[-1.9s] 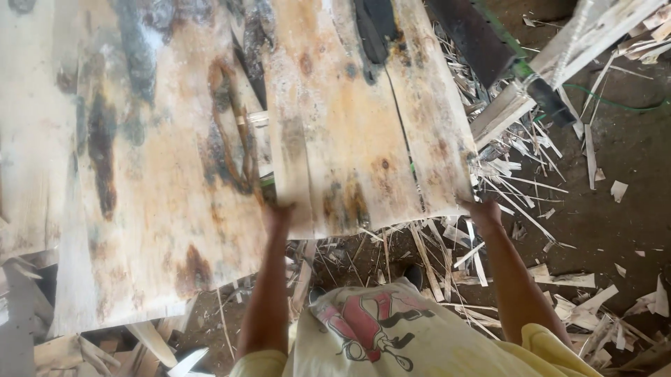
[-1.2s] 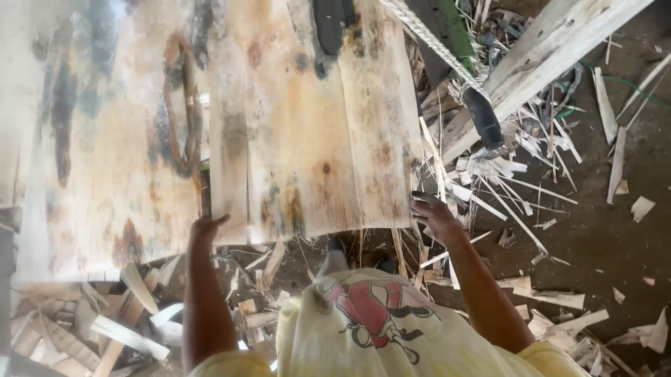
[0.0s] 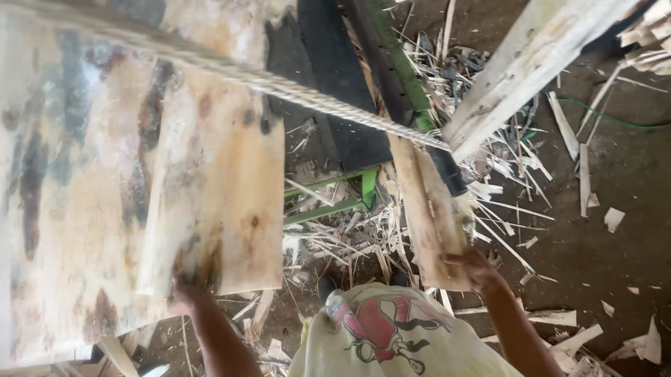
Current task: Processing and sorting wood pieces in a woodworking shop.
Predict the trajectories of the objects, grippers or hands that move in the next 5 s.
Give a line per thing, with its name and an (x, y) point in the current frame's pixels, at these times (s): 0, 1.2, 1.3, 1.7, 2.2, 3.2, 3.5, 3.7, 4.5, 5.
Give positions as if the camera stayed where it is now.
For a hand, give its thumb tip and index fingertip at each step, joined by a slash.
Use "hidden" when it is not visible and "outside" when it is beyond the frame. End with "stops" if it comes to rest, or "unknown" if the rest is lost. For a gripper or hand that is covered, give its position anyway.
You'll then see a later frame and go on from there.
wide stained veneer sheet: (225, 120) (228, 126) (222, 137) (228, 151) (231, 138) stops
long narrow veneer strip: (411, 157) (390, 121) (385, 118) (372, 116) (408, 101) (332, 80) (329, 96) (341, 82) (350, 107) (347, 82)
green cutter blade lever with black handle: (404, 89) (404, 89) (404, 89) (404, 89) (404, 89) (404, 89) (404, 89) (404, 89) (404, 89) (411, 77)
left hand: (173, 275)/(176, 281) (189, 275)/(196, 271) (195, 296)/(204, 291) (245, 307)/(235, 346) (398, 200)/(377, 181) (335, 138)/(342, 135) (335, 163)/(332, 157) (366, 167)/(351, 150) (360, 206)/(345, 193) (356, 161)/(343, 154)
right hand: (454, 270)/(456, 269) (420, 229)/(417, 226) (415, 226)/(411, 221) (394, 228)/(389, 228) (420, 214)/(419, 217) (456, 110)/(444, 105) (479, 170)/(473, 164) (388, 218)/(388, 193) (429, 196)/(420, 198) (435, 166)/(442, 155)

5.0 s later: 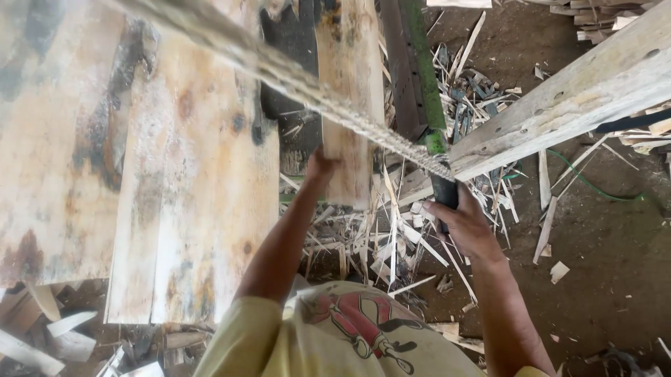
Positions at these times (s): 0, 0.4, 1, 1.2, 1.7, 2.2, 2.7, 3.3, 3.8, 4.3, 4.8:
long narrow veneer strip: (351, 73) (346, 73) (348, 89) (349, 97) (348, 80) (331, 101) (331, 102) (354, 100) (348, 114) (354, 105) (339, 114)
green cutter blade lever with black handle: (423, 89) (412, 87) (415, 95) (424, 93) (400, 115) (408, 99) (413, 103) (413, 104) (413, 103) (410, 102) (408, 107)
left hand: (343, 164)/(330, 151) (343, 166)/(330, 156) (341, 166)/(331, 157) (341, 169)/(332, 161) (343, 176)/(326, 161) (324, 198)/(294, 180) (373, 156)/(347, 128) (336, 124)/(330, 106) (316, 152)/(316, 148) (333, 133)/(330, 115) (335, 131)/(324, 108)
right hand: (425, 205)/(435, 190) (417, 198)/(429, 185) (419, 198)/(427, 172) (427, 186)/(433, 170) (403, 211)/(413, 199) (410, 197)/(421, 184) (419, 198)/(426, 191) (418, 202)/(427, 193) (418, 198)/(426, 190) stops

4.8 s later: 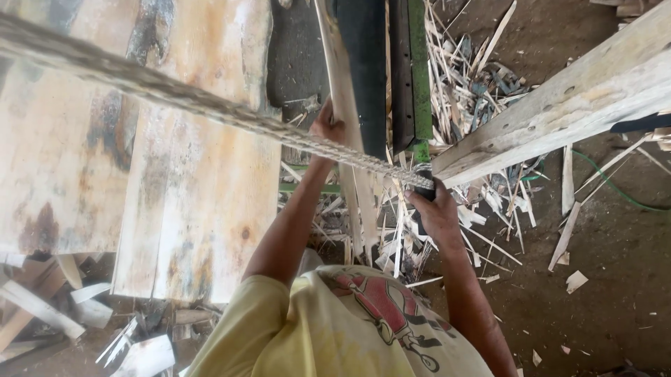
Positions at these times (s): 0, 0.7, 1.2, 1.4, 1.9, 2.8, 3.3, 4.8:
long narrow veneer strip: (343, 105) (363, 105) (368, 114) (374, 112) (376, 103) (360, 108) stops
green cutter blade lever with black handle: (414, 103) (414, 93) (427, 84) (426, 76) (416, 83) (392, 93) (388, 100) (402, 100)
left hand: (338, 122)/(329, 98) (346, 128)/(339, 104) (344, 168)/(336, 144) (354, 168)/(345, 146) (362, 157)/(356, 144) (352, 141)/(346, 134) (347, 126)/(334, 108) (355, 125)/(350, 118)
right hand: (407, 193)/(419, 185) (408, 197)/(418, 188) (412, 200)/(423, 182) (414, 193)/(426, 179) (405, 193)/(414, 176) (387, 190)/(398, 175) (379, 192)/(390, 178) (393, 194)/(400, 189)

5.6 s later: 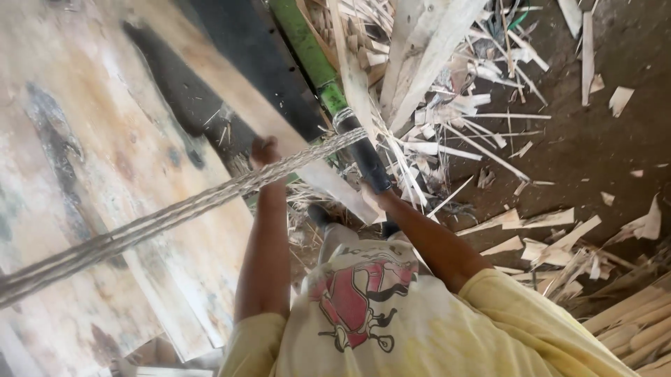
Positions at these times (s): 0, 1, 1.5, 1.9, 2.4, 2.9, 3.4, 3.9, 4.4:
long narrow veneer strip: (246, 105) (192, 139) (127, 158) (106, 217) (153, 183) (154, 161) (157, 171) (120, 158) (174, 139)
pale veneer strip with split edge: (354, 79) (339, 56) outside outside outside stops
green cutter blade lever with black handle: (311, 61) (311, 61) (311, 61) (311, 61) (311, 61) (304, 48) (325, 91) (314, 84) (306, 66)
left hand: (270, 137)/(264, 139) (240, 178)/(229, 168) (182, 191)/(173, 174) (167, 201)/(156, 196) (206, 143)/(203, 146) (210, 134)/(210, 134) (212, 135)/(209, 134) (176, 143)/(164, 142) (184, 178)/(173, 168)
right hand: (367, 187)/(368, 192) (400, 194)/(401, 178) (357, 48)/(350, 27) (185, 85)/(158, 43) (295, 170)/(304, 122) (300, 152)/(306, 138) (345, 179)/(351, 154) (330, 175)/(334, 156) (319, 173)/(327, 148)

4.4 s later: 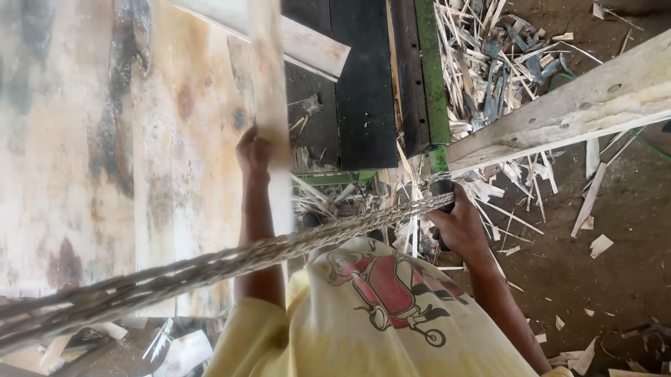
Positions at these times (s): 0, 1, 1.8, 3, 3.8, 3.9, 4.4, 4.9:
long narrow veneer strip: (269, 99) (268, 98) (230, 99) (216, 67) (332, 91) (320, 89) (321, 90) (314, 100)
left hand: (260, 141)/(253, 125) (249, 118)/(261, 122) (259, 98)/(257, 98) (260, 80)/(252, 74) (322, 158)/(316, 144) (309, 151)/(303, 137) (311, 153)/(306, 141) (322, 149)/(345, 136)
right hand: (425, 214)/(438, 193) (429, 204)/(437, 185) (427, 205)/(444, 184) (421, 210)/(433, 194) (423, 211)/(434, 197) (423, 212)/(434, 196) (427, 211)/(436, 196) (378, 219)/(372, 206)

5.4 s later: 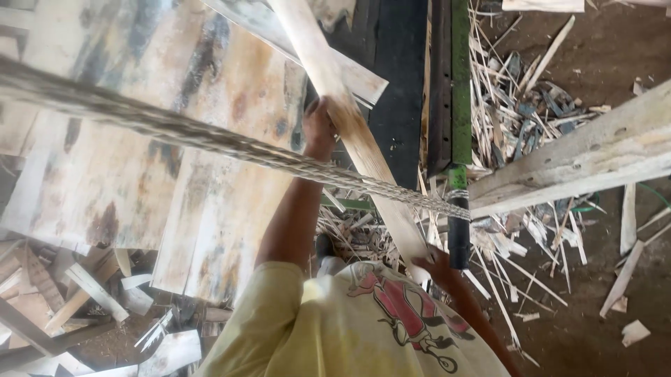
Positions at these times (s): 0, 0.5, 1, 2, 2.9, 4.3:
long narrow veneer strip: (341, 110) (330, 85) (334, 89) (361, 100) (298, 112) (233, 194)
green cutter blade lever with black handle: (453, 115) (453, 115) (453, 115) (453, 115) (446, 130) (471, 117)
left hand: (324, 98)/(328, 93) (274, 17)/(284, 22) (253, 28)/(259, 22) (350, 142)/(342, 139) (321, 125)/(322, 134) (245, 214)/(236, 211)
right hand: (413, 258)/(420, 249) (420, 277)/(423, 273) (415, 275)/(417, 275) (389, 230)/(386, 233) (439, 226)/(448, 206) (385, 244)/(384, 242)

